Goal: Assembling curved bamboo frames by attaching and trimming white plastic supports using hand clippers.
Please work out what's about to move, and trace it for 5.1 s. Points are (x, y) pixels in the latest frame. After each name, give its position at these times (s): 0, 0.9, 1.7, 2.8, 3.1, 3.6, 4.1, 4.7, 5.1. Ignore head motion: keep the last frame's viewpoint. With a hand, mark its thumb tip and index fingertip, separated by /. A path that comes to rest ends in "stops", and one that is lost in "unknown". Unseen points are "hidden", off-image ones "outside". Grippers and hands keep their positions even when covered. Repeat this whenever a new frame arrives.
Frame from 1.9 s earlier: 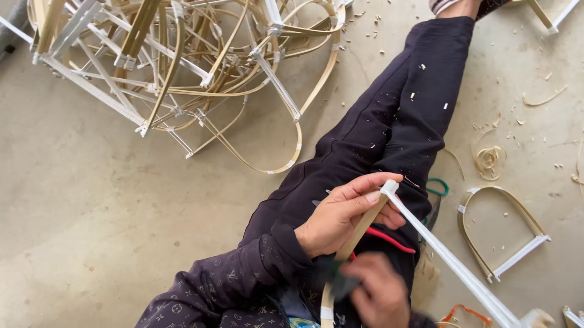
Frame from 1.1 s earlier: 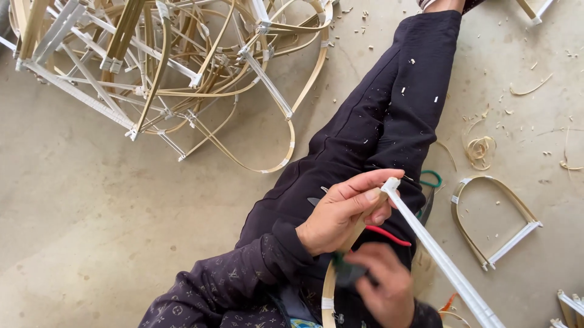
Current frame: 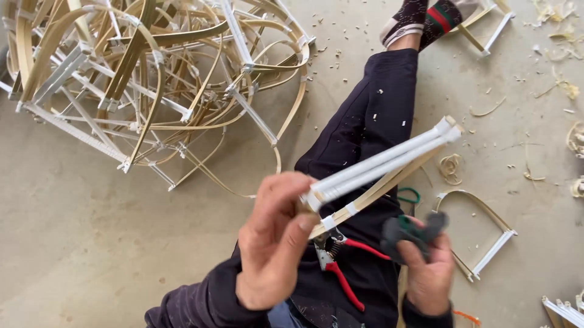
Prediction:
curved bamboo frame with white crossbar: (379, 178) (380, 216) (375, 212) (388, 228) (378, 221) (415, 240) (365, 220) (410, 251) (389, 272)
dark gray-green cloth: (412, 235) (368, 190) (336, 217) (405, 169) (350, 209) (497, 205) (434, 210) (377, 215) (347, 226)
left hand: (307, 220)/(304, 184) (346, 261)/(362, 242) (334, 247)/(345, 244) (340, 261)/(358, 249) (333, 262)/(352, 250) (333, 246)/(346, 242) (341, 253)/(354, 235) (350, 252)/(361, 232) (343, 252)/(351, 252)
right hand: (407, 243)/(421, 224) (365, 206)/(378, 209) (338, 229)/(343, 231) (411, 185)/(414, 185) (366, 220)/(378, 212) (488, 194)/(486, 194) (351, 228)/(365, 211) (375, 214)/(377, 210) (346, 232)/(353, 219)

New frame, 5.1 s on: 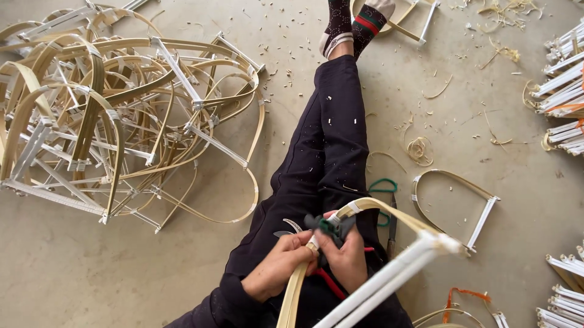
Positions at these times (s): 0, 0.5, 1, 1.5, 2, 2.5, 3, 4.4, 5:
curved bamboo frame with white crossbar: (365, 260) (332, 253) (338, 249) (320, 223) (356, 217) (358, 196) (336, 176) (337, 228) (348, 233)
dark gray-green cloth: (328, 228) (335, 216) (341, 217) (422, 253) (401, 292) stops
wooden-handled knife: (392, 235) (392, 235) (392, 235) (392, 235) (392, 235) (392, 235) (395, 208) (368, 235) (325, 249)
left hand: (318, 251)/(328, 249) (317, 250)/(330, 243) (320, 246)/(333, 240) (314, 245)/(324, 222) (329, 252)/(343, 234) (318, 196)/(332, 197) (310, 167)/(311, 157) (290, 211)/(311, 218) (300, 219)/(316, 217)
right hand: (319, 232)/(324, 219) (322, 222)/(327, 210) (329, 223)/(329, 224) (409, 250)/(415, 240) (380, 217)/(382, 194) (350, 210)/(341, 204) (392, 199)/(395, 198) (353, 211)/(344, 202) (315, 250)/(308, 234)

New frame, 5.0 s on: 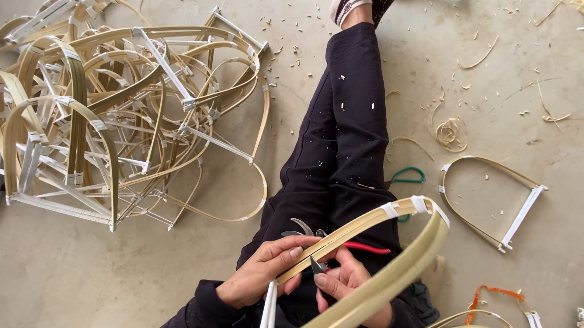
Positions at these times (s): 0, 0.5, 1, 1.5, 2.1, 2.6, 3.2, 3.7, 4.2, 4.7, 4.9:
curved bamboo frame with white crossbar: (356, 264) (336, 288) (360, 277) (335, 282) (329, 302) (333, 305) (296, 305) (325, 311) (299, 318) (290, 312) (310, 304)
wooden-handled knife: (328, 284) (362, 284) (323, 304) (321, 295) (333, 307) (311, 323) outside (313, 323) hidden hidden hidden
left hand: (300, 249)/(320, 240) (272, 276)/(295, 270) (296, 265)/(315, 254) (285, 277)/(304, 270) (260, 300)/(279, 292) (259, 307)/(279, 296) (227, 320)/(240, 309) (292, 323)/(309, 301) outside/(264, 319) outside outside/(287, 308)
right hand: (319, 279)/(314, 254) (353, 268)/(345, 251) (312, 286)/(305, 258) (316, 285)/(313, 262) (322, 293)/(318, 272) (306, 313)/(300, 299) (326, 304)/(320, 294) (304, 318)/(300, 285) outside/(299, 315) outside outside/(317, 303)

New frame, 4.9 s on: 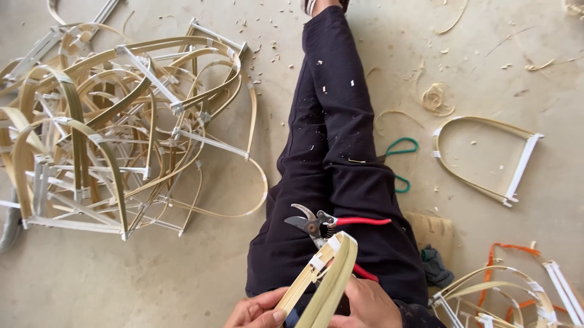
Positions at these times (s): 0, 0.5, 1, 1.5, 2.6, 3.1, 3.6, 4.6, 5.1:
curved bamboo frame with white crossbar: (318, 282) (280, 245) (261, 217) (317, 229) (342, 225) (323, 259) (356, 250) (340, 249) (328, 263)
wooden-handled knife: hidden (328, 261) (378, 225) (376, 237) (327, 273) (327, 258) (323, 280) (315, 283) (343, 262)
left hand: (282, 311)/(297, 290) (304, 247)/(311, 225) (305, 221)/(316, 213) (297, 244)/(304, 220) (299, 241)/(307, 242) (270, 281)/(274, 280) (290, 246)/(303, 248) (290, 258)/(297, 262) (277, 279)/(289, 272)
right hand: (323, 319)/(319, 276) (321, 268)/(312, 229) (352, 188)/(369, 142) (349, 193)/(330, 196) (312, 259)/(305, 225) (321, 256)/(314, 240) (305, 263)/(302, 234) (304, 275)/(298, 240) (332, 243)/(320, 234)

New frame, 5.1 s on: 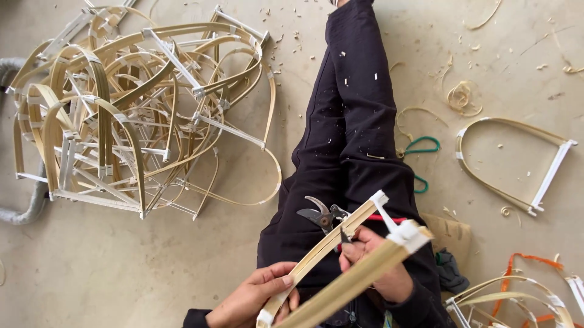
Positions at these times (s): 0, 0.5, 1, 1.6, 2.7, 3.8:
curved bamboo frame with white crossbar: (342, 264) (384, 262) (349, 271) (360, 264) (336, 282) (329, 286)
wooden-handled knife: (358, 264) (332, 290) (333, 283) (336, 281) (370, 285) (358, 293)
left hand: (291, 276)/(303, 271) (306, 244)/(324, 256) (277, 291)/(290, 295) (304, 265)/(321, 260) (288, 295)/(305, 290) (280, 307)/(293, 310)
right hand: (348, 244)/(336, 235) (321, 270)/(318, 231) (327, 274)/(318, 260) (326, 268)/(322, 245) (359, 264)/(355, 251) (346, 274)/(339, 260)

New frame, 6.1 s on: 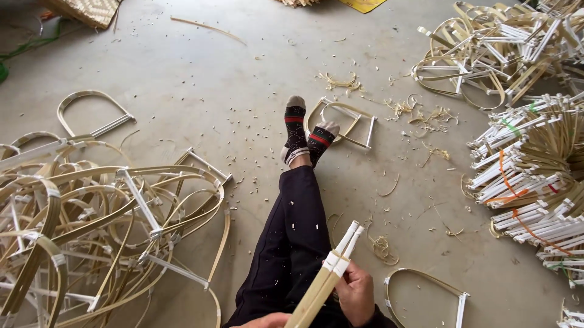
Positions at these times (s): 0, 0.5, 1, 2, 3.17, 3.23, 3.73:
curved bamboo frame with white crossbar: (327, 278) (316, 300) (323, 317) outside outside outside outside
red-handled pruning shears: hidden hidden hidden (348, 326) outside outside outside
right hand: (331, 270)/(327, 264) (320, 292)/(317, 282) (318, 301)/(315, 294) outside/(334, 313) outside outside outside

